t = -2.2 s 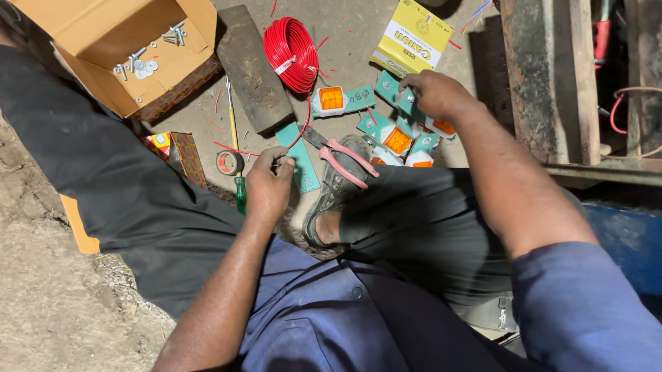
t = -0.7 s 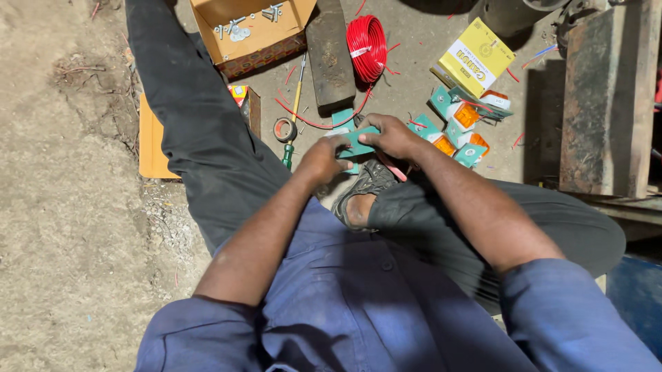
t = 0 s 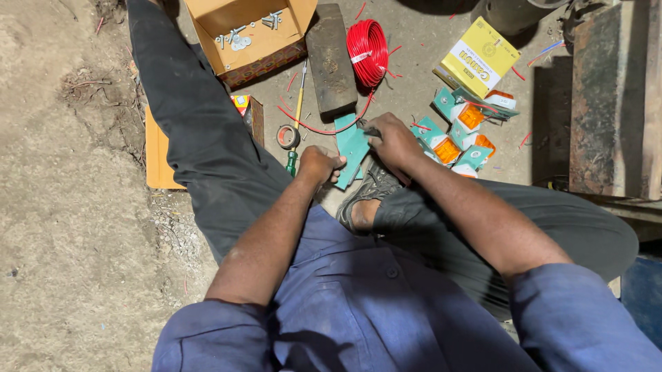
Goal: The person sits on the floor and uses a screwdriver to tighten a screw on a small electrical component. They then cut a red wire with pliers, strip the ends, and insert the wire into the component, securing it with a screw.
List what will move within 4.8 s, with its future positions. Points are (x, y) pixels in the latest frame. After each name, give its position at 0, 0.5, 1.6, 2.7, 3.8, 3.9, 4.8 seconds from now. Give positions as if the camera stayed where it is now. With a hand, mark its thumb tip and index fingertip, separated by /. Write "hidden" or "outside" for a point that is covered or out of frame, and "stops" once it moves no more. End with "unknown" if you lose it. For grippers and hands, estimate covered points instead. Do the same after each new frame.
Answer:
amber marker light on teal bracket: (352, 160) (341, 172) (349, 164) stops
pink-handled pliers: (381, 148) (381, 148) (380, 144) (435, 119) (427, 98) (428, 99) (417, 104)
left hand: (349, 157)/(342, 163) (337, 169)/(329, 173) (326, 141)/(324, 154) (370, 78)/(374, 78) (390, 89)/(391, 80) (388, 89)/(388, 83) (380, 87)/(379, 92)
right hand: (364, 139)/(363, 125) (329, 163)/(331, 161) (373, 140)/(384, 137) (433, 158)/(427, 148) (441, 143)/(430, 115) (439, 143)/(430, 115) (422, 141)/(413, 128)

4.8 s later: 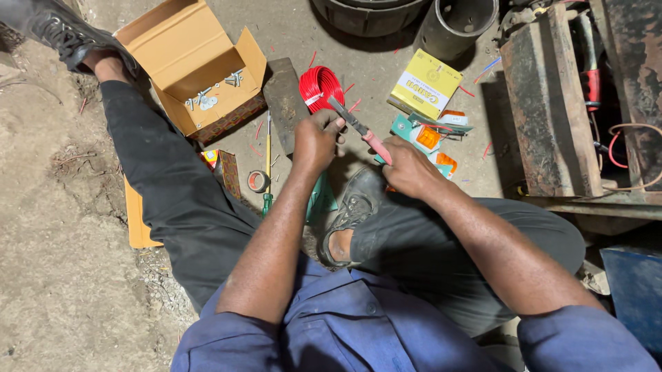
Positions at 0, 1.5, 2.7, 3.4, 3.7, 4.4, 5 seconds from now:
pink-handled pliers: (367, 135) (368, 144) (324, 181) (362, 161) (365, 175) (362, 147) (356, 144)
left hand: (342, 122)/(343, 125) (362, 126)/(348, 130) (259, 105)/(266, 107) (270, 119)/(275, 117) (283, 117)/(291, 117) (336, 130)/(338, 132) (331, 130)/(333, 135)
right hand: (390, 164)/(380, 153) (380, 175)/(369, 171) (333, 209)/(316, 195) (380, 194)/(375, 188) (379, 197)/(384, 190) (387, 182)/(373, 156) (383, 169)/(368, 150)

